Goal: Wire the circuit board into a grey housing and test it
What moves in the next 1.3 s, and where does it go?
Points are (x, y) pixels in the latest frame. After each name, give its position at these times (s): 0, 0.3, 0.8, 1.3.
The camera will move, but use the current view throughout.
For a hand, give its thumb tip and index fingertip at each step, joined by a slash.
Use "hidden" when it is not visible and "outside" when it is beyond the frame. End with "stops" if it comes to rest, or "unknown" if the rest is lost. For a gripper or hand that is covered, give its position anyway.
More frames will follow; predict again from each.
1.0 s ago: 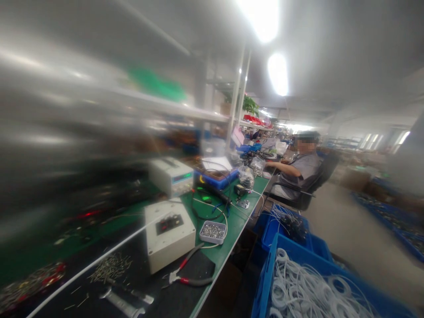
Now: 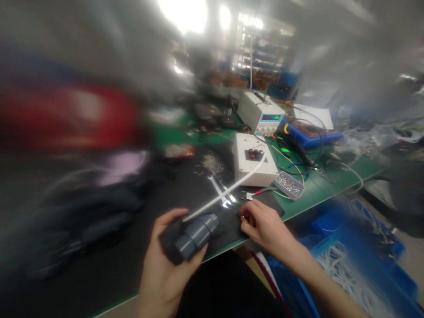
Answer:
right hand: (247, 221)/(242, 219) (244, 215)/(241, 216) (233, 221)/(231, 220) (227, 224)/(231, 224)

